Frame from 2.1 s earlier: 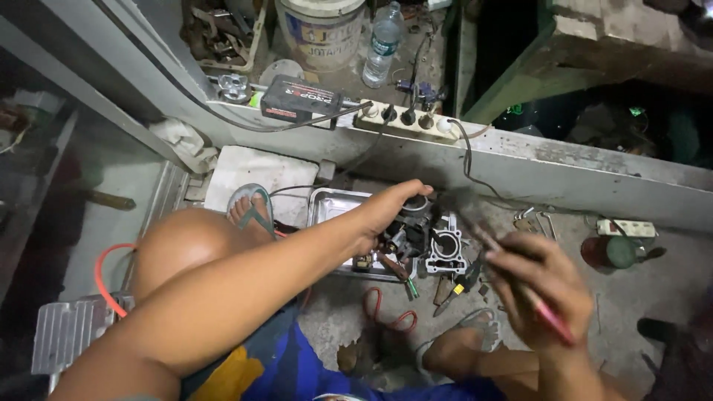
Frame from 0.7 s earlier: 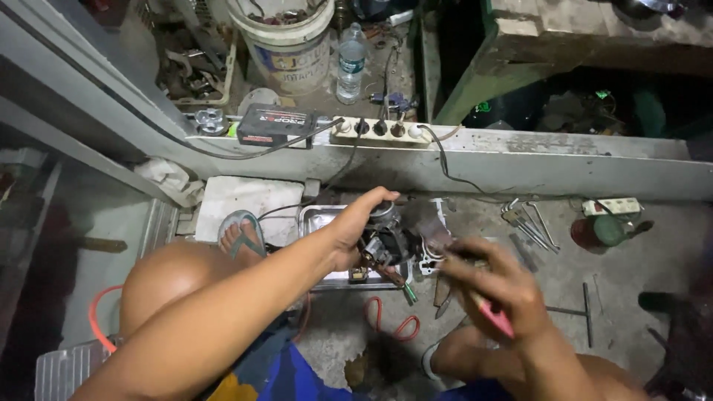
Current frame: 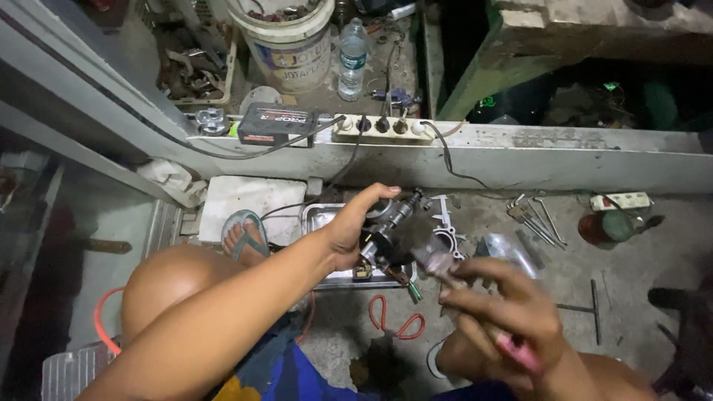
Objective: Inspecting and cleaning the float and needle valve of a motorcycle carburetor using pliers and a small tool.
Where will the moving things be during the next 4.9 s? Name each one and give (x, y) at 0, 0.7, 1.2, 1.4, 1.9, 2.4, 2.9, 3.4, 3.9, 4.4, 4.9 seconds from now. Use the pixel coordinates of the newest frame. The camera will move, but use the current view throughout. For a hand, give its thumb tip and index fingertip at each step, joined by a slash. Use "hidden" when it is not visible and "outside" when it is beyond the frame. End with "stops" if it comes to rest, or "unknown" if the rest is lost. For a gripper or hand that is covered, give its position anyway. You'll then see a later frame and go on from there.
red-handled paintbrush: (468, 301) (476, 295) (513, 274) (498, 290) (503, 277) (488, 271) (512, 260) (491, 255) (491, 249) (494, 248) (494, 257)
metal carburetor body: (388, 229) (384, 236) (387, 234) (385, 233) (390, 230) (389, 219) (390, 219) (391, 208) (399, 205) (412, 219) (411, 219)
left hand: (395, 189)/(405, 218) (387, 199)/(413, 229) (385, 192)/(425, 221) (380, 191)/(413, 226) (386, 188)/(427, 217) (366, 173)/(420, 214) (375, 191)/(396, 205) (388, 194)/(402, 200) (389, 189)/(363, 186) (413, 208)/(404, 193) (415, 216)/(405, 198)
right hand: (459, 307)/(444, 300) (457, 319)/(455, 307) (500, 289)/(497, 268) (484, 308)/(471, 298) (488, 290)/(483, 271) (463, 279)/(464, 265) (490, 269)/(488, 257) (473, 264)/(469, 253) (470, 251)/(468, 239) (476, 255)/(474, 238) (480, 265)/(472, 247)

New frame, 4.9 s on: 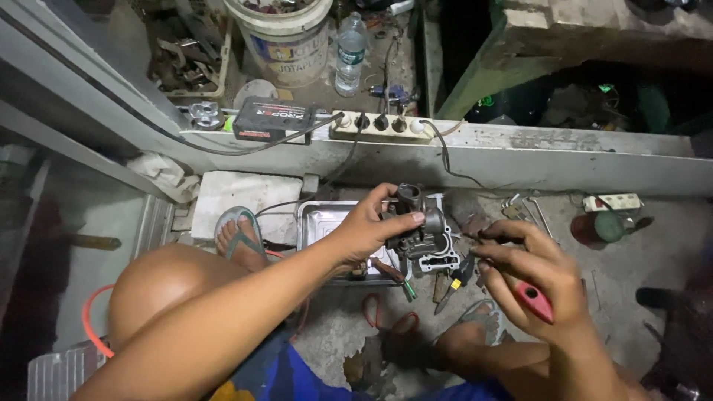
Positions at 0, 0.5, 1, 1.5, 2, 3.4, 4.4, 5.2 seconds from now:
red-handled paintbrush: (499, 262) (496, 255) (465, 275) (446, 291) (479, 290) (462, 284) (461, 310) (465, 252)
metal carburetor body: (413, 221) (405, 216) (389, 213) (382, 216) (367, 232) (336, 239) (324, 241) hidden
left hand: (419, 218)/(407, 198) (411, 205)/(389, 185) (404, 203)/(377, 189) (391, 194)/(359, 192) (380, 241)/(354, 208) (326, 222)/(327, 235) (333, 261)/(331, 264) (369, 187)/(369, 182)
right hand: (484, 269)/(477, 251) (482, 267)/(474, 250) (449, 290)/(438, 274) (431, 305)/(420, 298) (466, 304)/(456, 289) (450, 299)/(453, 291) (438, 325)/(463, 329) (462, 267)/(444, 242)

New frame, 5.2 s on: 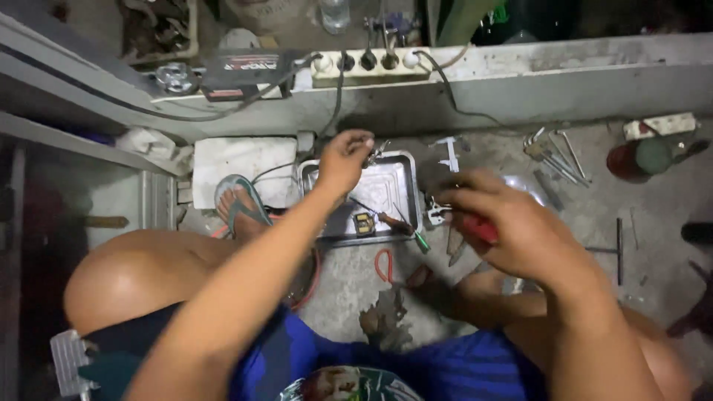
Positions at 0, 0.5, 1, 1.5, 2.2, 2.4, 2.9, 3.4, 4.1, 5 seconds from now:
red-handled paintbrush: (462, 212) (515, 188) (471, 186) (482, 186) (505, 171) (503, 173) (500, 190) (516, 178) (522, 182) (510, 188)
small metal carburetor cap: (372, 149) (392, 139) (400, 144) (401, 146) (403, 137) (403, 135) (404, 127) (413, 144) (420, 150) (406, 152)
left hand: (371, 142)/(371, 136) (383, 129)/(390, 127) (391, 136)/(400, 133) (395, 141)/(409, 139) (417, 145)/(414, 143) (418, 151)/(414, 141) (407, 133)/(398, 118) (420, 151)/(413, 139) (426, 163)/(426, 144) (411, 145)/(401, 139)
right hand: (458, 228)/(438, 201) (491, 182)/(496, 161) (452, 188)/(455, 163) (465, 194)/(463, 170) (488, 173)/(492, 155) (486, 166)/(487, 155) (475, 184)/(476, 179) (500, 168)/(504, 161) (509, 174)/(513, 166) (488, 184)/(490, 173)

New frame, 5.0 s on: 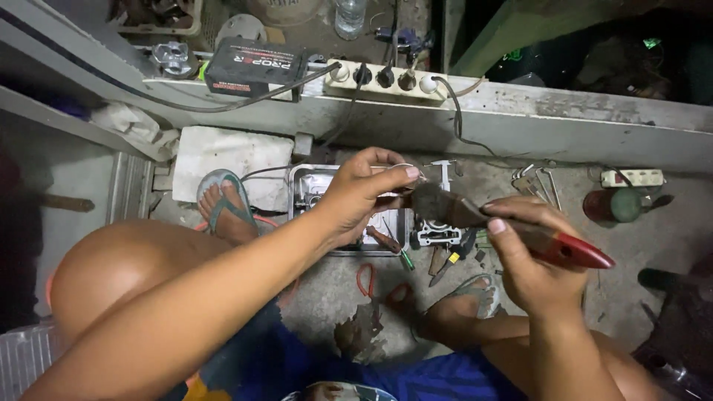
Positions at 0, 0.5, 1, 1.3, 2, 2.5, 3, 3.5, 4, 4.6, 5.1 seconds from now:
red-handled paintbrush: (513, 229) (517, 231) (509, 217) (499, 222) (501, 245) (465, 259) (455, 255) (477, 251) (494, 234) (538, 226) (580, 248)
small metal carburetor cap: (405, 178) (408, 182) (409, 182) (410, 182) (417, 183) (411, 171) (401, 179) (385, 188) (390, 192) (370, 216) hidden
left hand: (413, 173)/(400, 163) (424, 191)/(416, 169) (428, 204)/(413, 178) (420, 199)/(416, 174) (426, 203)/(414, 171) (419, 188)/(410, 160) (399, 169)/(406, 169) (381, 174)/(388, 196) (384, 173)/(398, 198) (367, 197)/(365, 216) (315, 236)/(317, 234)
right hand: (490, 222)/(493, 211) (496, 222)/(499, 215) (493, 212)/(495, 199) (480, 218)/(484, 204) (478, 226)/(480, 219) (442, 252)/(445, 244) (434, 247)/(434, 243) (461, 249)/(467, 237) (482, 228)/(485, 221) (513, 207)/(516, 204) (552, 228)/(556, 221)

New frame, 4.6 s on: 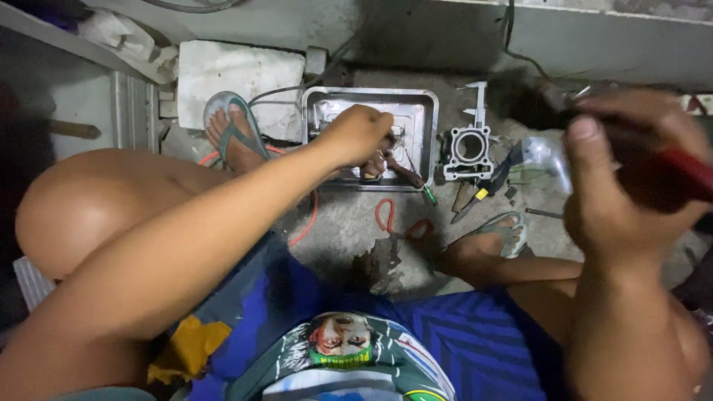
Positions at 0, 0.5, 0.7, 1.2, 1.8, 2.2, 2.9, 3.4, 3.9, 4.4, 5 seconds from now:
red-handled paintbrush: (618, 143) (682, 171) (672, 177) (627, 174) (602, 167) (552, 163) (535, 180) (546, 156) (540, 180) (603, 135) (500, 210)
small metal carburetor cap: (391, 139) hidden hidden hidden (343, 158) stops
grey metal float bowl: (371, 172) (371, 172) (371, 172) (373, 171) (389, 165) (472, 126) (466, 149) (482, 110) (498, 89) (523, 89) (506, 90)
yellow carburetor float: hidden (372, 171) (372, 171) (372, 170) (388, 164) (469, 121) (464, 149) (478, 113) (496, 105) (518, 94) (502, 99)
left hand: (388, 118)/(385, 141) (331, 167)/(334, 166) (345, 159)/(338, 171) (368, 187)/(364, 157) (392, 183)/(384, 149) (482, 164)/(450, 97) (478, 195)/(461, 104) (419, 70)/(460, 87) (468, 14)/(554, 24) (483, 55)/(538, 64) (469, 64)/(529, 78)
right hand: (585, 117)/(590, 115) (644, 144)/(651, 135) (631, 151)/(637, 145) (595, 155)/(605, 150) (572, 149)/(566, 149) (499, 126)/(521, 156) (487, 157)/(486, 138) (503, 128)/(518, 98) (506, 148)/(546, 90) (563, 95)/(560, 66) (481, 179)/(479, 131)

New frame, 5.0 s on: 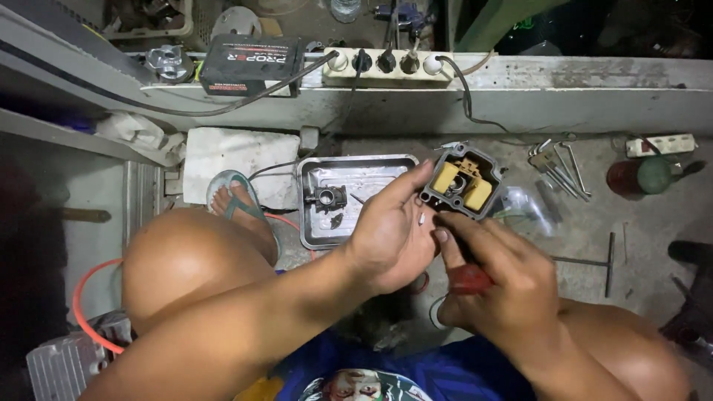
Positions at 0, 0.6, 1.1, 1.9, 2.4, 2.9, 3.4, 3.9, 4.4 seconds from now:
red-handled paintbrush: (472, 278) (475, 287) (551, 259) (570, 251) (551, 219) (503, 235) (509, 235) (522, 229) (535, 216)
grey metal float bowl: (461, 184) (455, 195) (460, 214) (452, 228) (445, 227) (433, 215) (427, 205) (414, 196) (427, 237)
yellow carburetor float: (462, 184) (456, 194) (462, 213) (453, 227) (444, 227) (449, 215) (449, 212) (463, 202) (481, 192)
tiny silver needle valve: (422, 219) (425, 240) (489, 225) (511, 226) hidden hidden hidden hidden hidden
left hand: (431, 162)/(479, 171) (424, 175)/(468, 186) (446, 210)/(448, 193) (429, 219)/(440, 195) (422, 216)/(437, 195) (443, 214)/(450, 171) (433, 205)/(437, 164) (403, 176)/(416, 160) (444, 194)/(448, 198)
right hand: (454, 251)/(446, 215) (426, 254)/(432, 238) (490, 232)/(494, 225) (512, 232)/(522, 224) (502, 210)/(502, 211) (447, 225)/(442, 208) (465, 225)/(451, 219) (479, 213)/(468, 210) (498, 201)/(489, 196)

